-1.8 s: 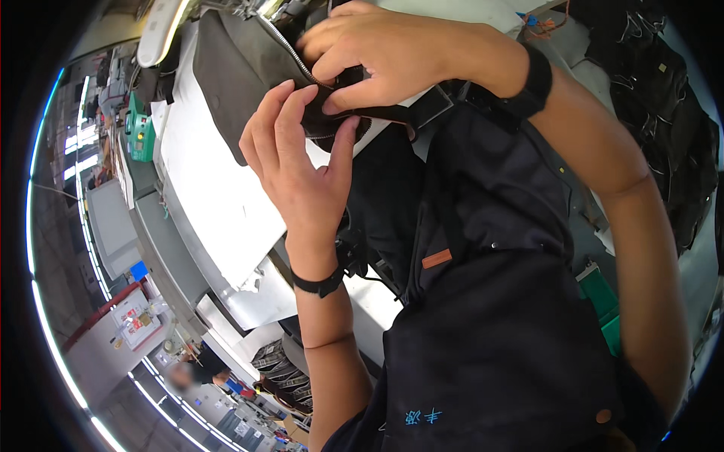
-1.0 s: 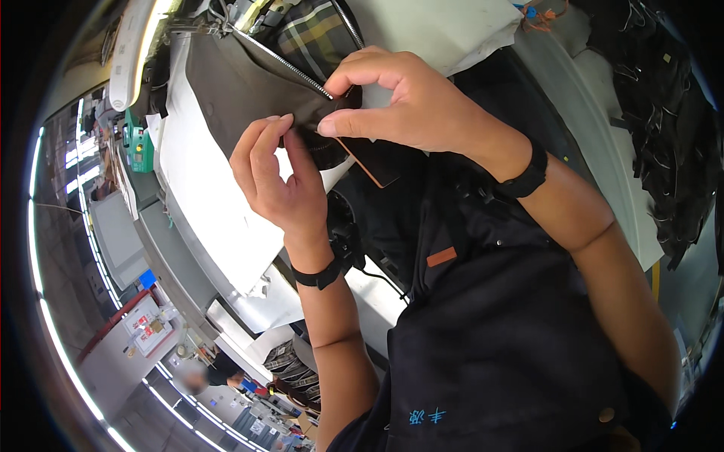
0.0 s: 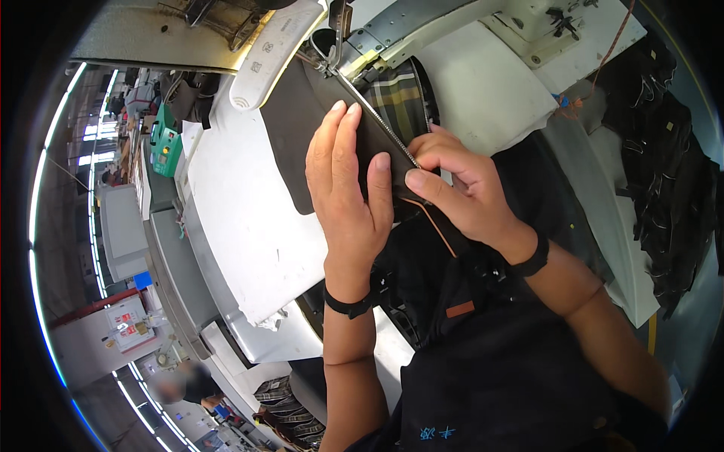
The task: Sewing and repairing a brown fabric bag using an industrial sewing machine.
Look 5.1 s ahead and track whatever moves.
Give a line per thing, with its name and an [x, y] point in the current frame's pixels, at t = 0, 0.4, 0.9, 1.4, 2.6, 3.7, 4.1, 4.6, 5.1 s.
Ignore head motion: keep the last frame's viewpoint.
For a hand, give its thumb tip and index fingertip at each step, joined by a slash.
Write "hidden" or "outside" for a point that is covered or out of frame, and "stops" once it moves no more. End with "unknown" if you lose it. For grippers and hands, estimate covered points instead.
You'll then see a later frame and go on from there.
brown fabric zipper bag with plaid lining: [368, 127] [365, 124] [368, 128] [359, 117] [325, 92] [322, 98] [338, 111] [343, 106] [355, 103]
left hand: [377, 154]/[351, 111] [383, 147]/[351, 97] [387, 155]/[356, 103] [372, 136]/[345, 91] [369, 129]/[349, 97] [510, 379]/[543, 338] [354, 143]/[313, 105] [350, 114]/[333, 94] [347, 113]/[345, 96]
right hand: [409, 184]/[417, 180] [406, 183]/[417, 179] [404, 189]/[415, 188] [391, 156]/[399, 154] [368, 113]/[367, 125] [379, 55]/[366, 72] [383, 87]/[388, 99] [369, 97]/[370, 91] [385, 99]/[386, 96]

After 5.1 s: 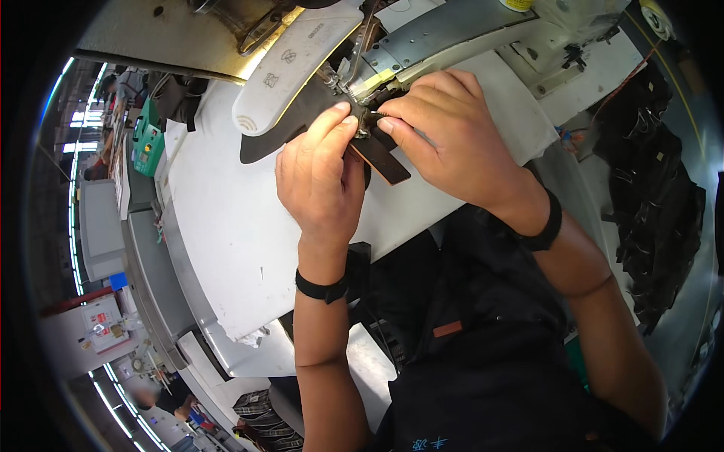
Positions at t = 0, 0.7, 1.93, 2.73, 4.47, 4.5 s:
brown fabric zipper bag with plaid lining: [360, 127] [353, 127] [356, 116] [364, 107] [375, 104] [377, 104]
left hand: [349, 136]/[351, 118] [356, 136]/[347, 117] [351, 118]/[339, 103] [362, 120]/[345, 101] [365, 118]/[353, 97] [365, 117]/[353, 97]
right hand: [393, 125]/[394, 121] [392, 119]/[392, 115] [352, 48]/[355, 62] [382, 124]/[395, 106] [389, 75]/[407, 62] [390, 75]/[408, 63]

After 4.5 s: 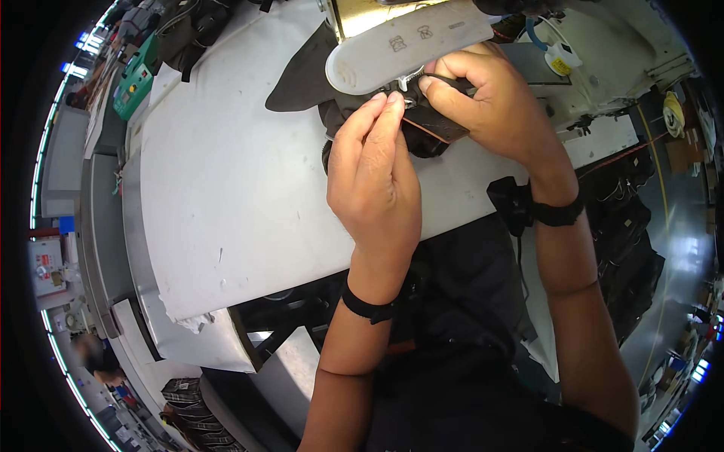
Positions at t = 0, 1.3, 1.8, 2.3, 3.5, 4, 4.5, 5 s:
brown fabric zipper bag with plaid lining: [412, 113] [407, 109] [396, 121] [371, 117] [371, 120] [373, 112] stops
left hand: [396, 122]/[396, 98] [387, 116]/[388, 93] [388, 112]/[357, 95] [350, 100]/[336, 82] [355, 89]/[347, 75] [355, 94]/[353, 89] [362, 91]/[357, 91] [355, 86]/[361, 94]
right hand: [433, 90]/[451, 84] [428, 81]/[445, 80] [411, 120]/[426, 112] [382, 141]/[399, 124] [382, 124]/[393, 142] [389, 115]/[388, 126] [391, 111]/[390, 133] [393, 112]/[391, 131]

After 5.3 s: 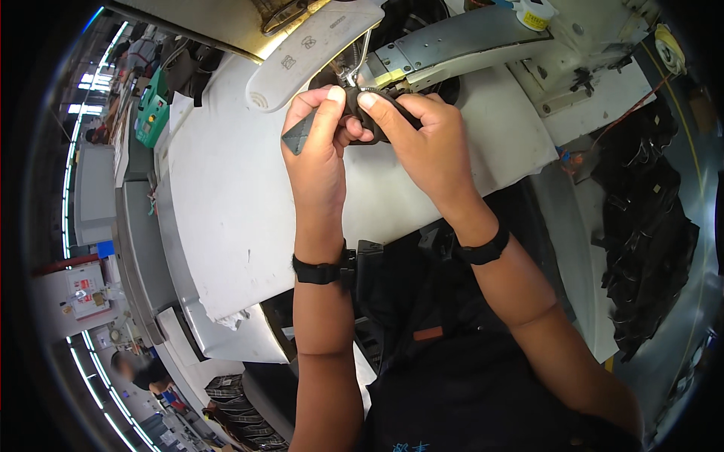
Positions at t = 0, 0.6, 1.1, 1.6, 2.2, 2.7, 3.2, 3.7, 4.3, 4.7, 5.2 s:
brown fabric zipper bag with plaid lining: [355, 108] [361, 117] [366, 122] [369, 122] [369, 122] [369, 122] [372, 118] [369, 113] [373, 105] [373, 110] [369, 111]
left hand: [331, 92]/[339, 95] [341, 98]/[341, 93] [336, 97]/[335, 95] [334, 95]/[338, 94] [328, 90]/[337, 91] [328, 86]/[336, 87] [334, 87]/[337, 90] [326, 84]/[331, 87] [330, 76]/[333, 81] [333, 94]/[325, 85] [335, 94]/[326, 81]
right hand: [369, 106]/[380, 124] [366, 107]/[381, 124] [368, 105]/[393, 135] [370, 100]/[401, 133] [371, 98]/[402, 132] [370, 89]/[392, 124] [385, 99]/[416, 96] [382, 78]/[398, 70] [377, 69]/[400, 66] [374, 79]/[405, 82] [369, 73]/[398, 69]

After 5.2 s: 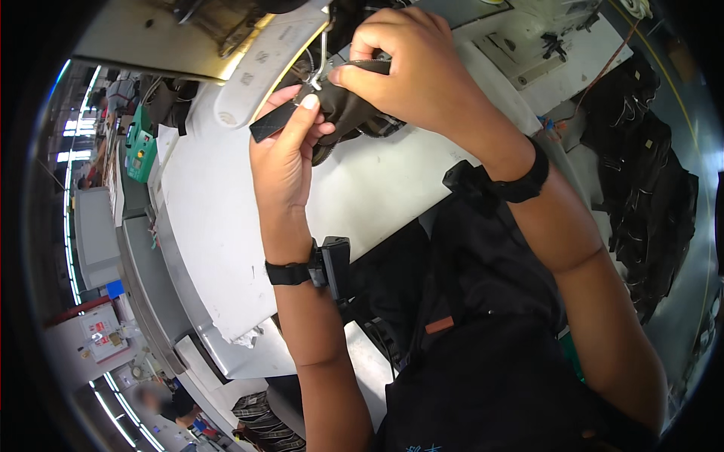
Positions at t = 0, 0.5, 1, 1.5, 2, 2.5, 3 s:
brown fabric zipper bag with plaid lining: [345, 110] [338, 107] [326, 68] [339, 54] [355, 56] [343, 62] [339, 80]
left hand: [309, 99]/[299, 88] [289, 139]/[287, 122] [266, 79]/[293, 53] [273, 75]/[291, 45] [285, 65]/[291, 49] [389, 92]/[308, 79] [353, 125]/[308, 88]
right hand: [338, 72]/[366, 64] [339, 69]/[369, 66] [384, 82]/[371, 60] [390, 41]/[362, 12] [423, 54]/[403, 36] [420, 33]/[388, 17] [400, 63]/[347, 56]

